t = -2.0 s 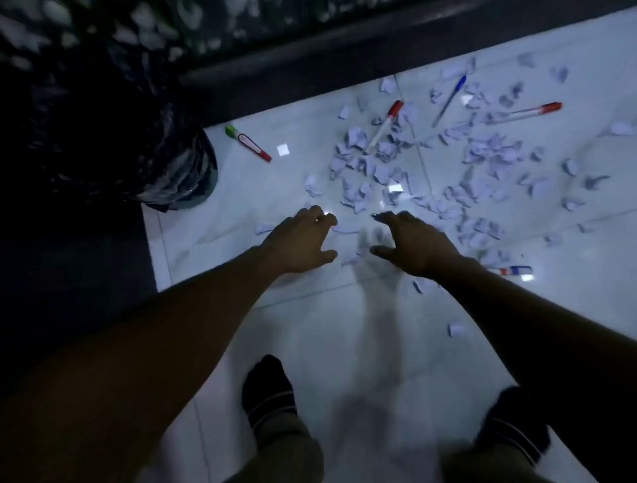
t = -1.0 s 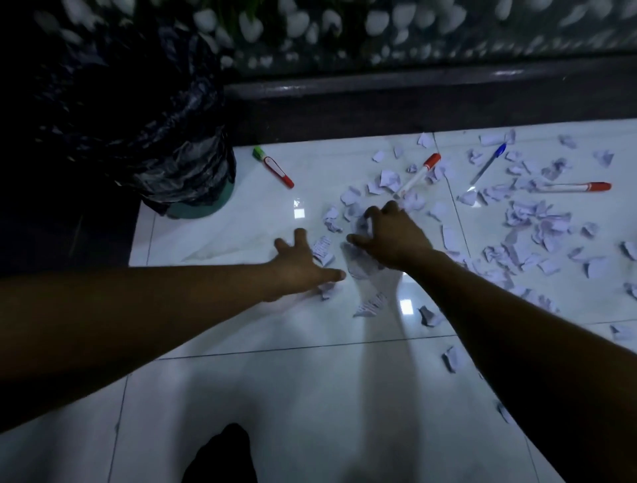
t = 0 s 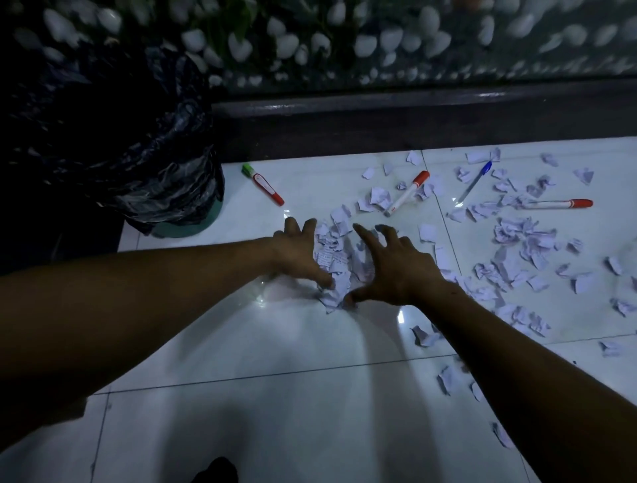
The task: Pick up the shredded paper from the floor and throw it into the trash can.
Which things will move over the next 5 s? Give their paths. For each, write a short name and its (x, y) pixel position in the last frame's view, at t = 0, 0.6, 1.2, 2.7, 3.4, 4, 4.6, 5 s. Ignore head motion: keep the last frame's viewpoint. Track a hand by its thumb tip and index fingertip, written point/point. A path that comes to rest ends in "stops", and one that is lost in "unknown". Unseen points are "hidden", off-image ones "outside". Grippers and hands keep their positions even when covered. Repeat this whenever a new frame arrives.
bunch of paper scraps: (338, 261) (341, 247) (228, 39) hidden hidden hidden hidden hidden
bunch of paper scraps: hidden hidden hidden (393, 227) (405, 231) (402, 242) (389, 242) (390, 243)
left hand: (331, 287)/(314, 218) (334, 270)/(331, 254) (218, 79)/(212, 54) (347, 193)/(351, 156) (361, 260)/(363, 192) (391, 242)/(385, 180) (373, 270)/(377, 222) (372, 277)/(377, 208)
right hand: (347, 300)/(359, 226) (348, 258)/(349, 249) (228, 45)/(236, 53) (444, 193)/(452, 171) (434, 264)/(441, 222) (414, 284)/(414, 225) (402, 251)/(403, 229) (399, 269)/(412, 221)

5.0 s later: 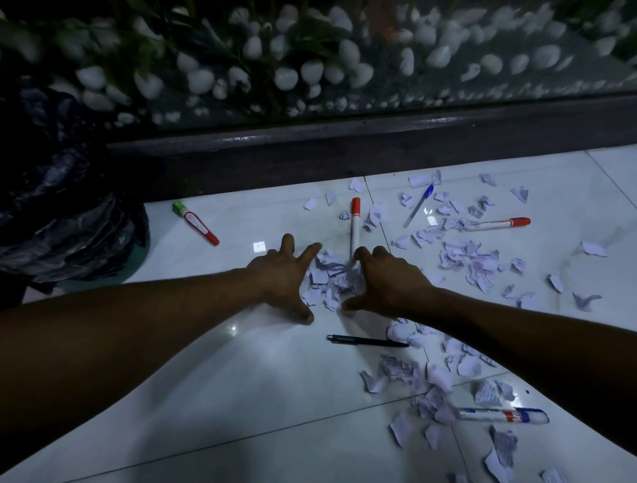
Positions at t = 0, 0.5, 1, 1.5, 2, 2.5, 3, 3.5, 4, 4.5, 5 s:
bunch of paper scraps: (331, 280) (331, 279) (290, 198) outside hidden hidden hidden hidden hidden hidden hidden
black pen: (367, 341) (367, 341) (367, 341) (367, 341) (367, 341) (367, 341) (367, 341) (367, 341) (394, 333) (359, 296) (257, 253)
white marker with blue cap: (502, 415) (502, 415) (502, 415) (502, 415) (502, 415) (502, 415) (502, 415) (484, 414) (472, 405) (471, 344) (305, 271)
left hand: (313, 320)/(318, 243) (327, 287)/(321, 279) (285, 222)/(288, 212) outside/(5, 102) outside (203, 186)/(198, 137) (374, 389)/(381, 330) (373, 393)/(380, 346) (374, 343)/(381, 335) (364, 304)/(359, 297) (249, 265)/(249, 257)
right hand: (342, 309)/(354, 254) (324, 288)/(332, 283) (285, 203)/(296, 219) outside/(50, 95) outside (284, 203)/(276, 142) (518, 411)/(494, 334) (515, 438)/(497, 404) (488, 420)/(473, 398) (454, 321)/(469, 329) (299, 245)/(307, 256)

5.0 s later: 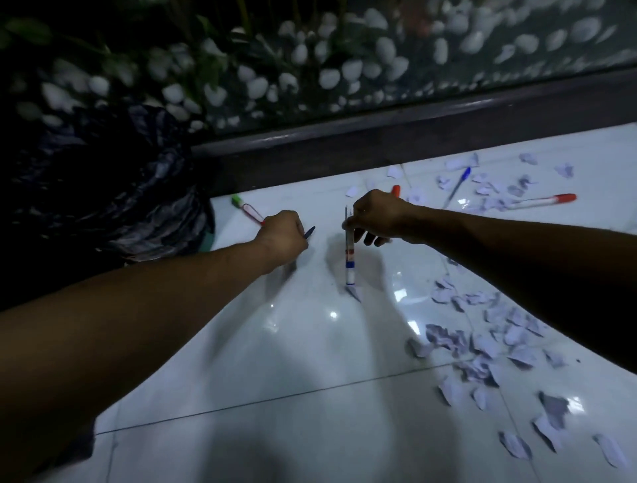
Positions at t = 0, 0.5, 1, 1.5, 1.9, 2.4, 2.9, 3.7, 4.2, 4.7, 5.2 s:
bunch of paper scraps: (478, 344) (478, 344) (449, 347) (470, 355) (481, 348) (477, 326) (481, 323) (462, 309) (458, 302) (439, 247) (302, 121)
black pen: (307, 235) (294, 242) (285, 251) stops
white marker with blue cap: (350, 249) (305, 247) stops
left hand: (302, 244)/(301, 238) (298, 258)/(296, 236) (390, 332)/(378, 273) (454, 385)/(463, 328) (435, 421)/(470, 406) (425, 393)/(462, 364) (413, 412)/(433, 394) (442, 355)/(439, 272) (456, 315)/(452, 298) (437, 259)/(436, 248) (306, 156)/(300, 146)
right hand: (345, 224)/(352, 234) (333, 237)/(339, 238) (488, 378)/(485, 366) (524, 434)/(503, 406) outside (544, 397)/(514, 360) (563, 414)/(524, 380) (500, 344)/(509, 275) (472, 314)/(474, 302) (443, 261)/(448, 252) (302, 146)/(314, 144)

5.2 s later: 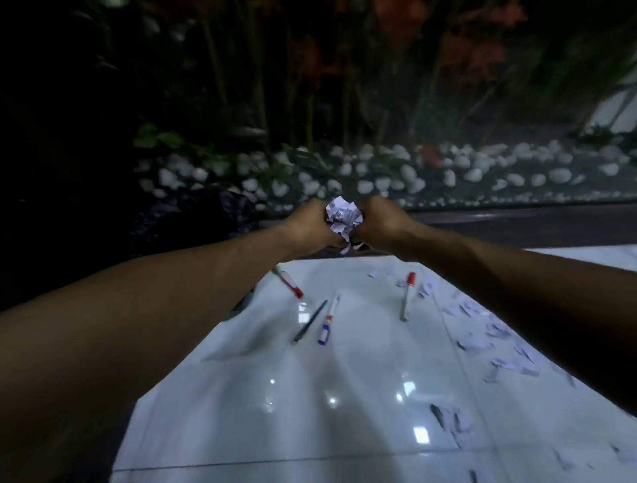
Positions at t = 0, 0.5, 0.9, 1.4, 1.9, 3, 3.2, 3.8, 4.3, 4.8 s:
bunch of paper scraps: (343, 216) (186, 198) (203, 246) hidden hidden hidden hidden hidden hidden hidden
bunch of paper scraps: (503, 344) (503, 344) (503, 344) (503, 344) hidden (508, 338) (509, 339) (505, 341) (528, 359) (517, 359)
left hand: (345, 241)/(340, 234) (191, 221)/(188, 212) (194, 226)/(184, 219) (247, 204)/(237, 201) (411, 334)/(414, 301) (490, 396)/(489, 363) (491, 384)/(491, 351) (509, 382)/(472, 326) (540, 392)/(520, 336) (503, 319)/(476, 290)
right hand: (343, 234)/(352, 233) (199, 214)/(201, 207) (206, 219)/(196, 196) (290, 227)/(287, 204) (470, 381)/(442, 343) outside (585, 471)/(550, 439) outside (566, 381)/(578, 377) (582, 341)/(604, 354)

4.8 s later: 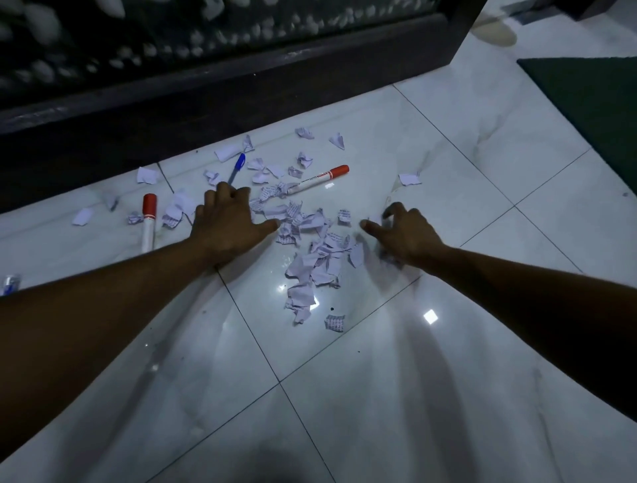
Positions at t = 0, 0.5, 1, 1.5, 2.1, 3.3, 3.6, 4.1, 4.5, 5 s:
bunch of paper scraps: (314, 254) (295, 287) (305, 286) (289, 266) outside hidden hidden hidden hidden hidden
bunch of paper scraps: hidden hidden hidden hidden hidden hidden hidden hidden (259, 305) (267, 255)
left hand: (280, 221)/(248, 191) (297, 311)/(291, 243) (306, 334)/(294, 254) (278, 284)/(277, 263) outside unknown
right hand: (356, 218)/(383, 217) (302, 283)/(309, 242) (308, 324)/(310, 263) (291, 278)/(288, 257) outside unknown

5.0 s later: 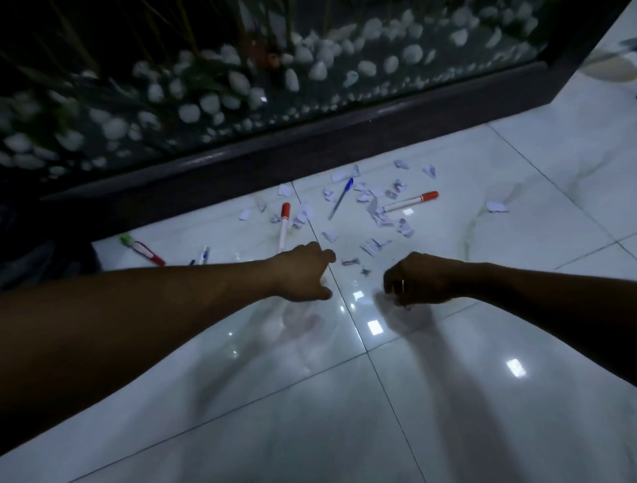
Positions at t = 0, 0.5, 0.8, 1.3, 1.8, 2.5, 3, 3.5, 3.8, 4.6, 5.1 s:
bunch of paper scraps: (370, 249) (373, 246) (371, 245) (364, 242) (354, 250) (372, 264) (368, 265) (316, 196) (174, 136) outside outside
left hand: (332, 292)/(333, 254) (331, 261)/(328, 226) (331, 239)/(313, 207) (368, 258)/(359, 222) (353, 265)/(347, 226) (369, 291)/(361, 249) (370, 270)/(363, 266) (305, 206)/(309, 198) (185, 158)/(180, 146) outside outside
right hand: (397, 301)/(390, 293) (430, 325)/(419, 307) (390, 263)/(385, 249) (369, 217)/(384, 215) (357, 229)/(370, 224) (374, 288)/(371, 242) (366, 268)/(368, 268) (317, 206)/(316, 203) (171, 150)/(170, 155) outside outside

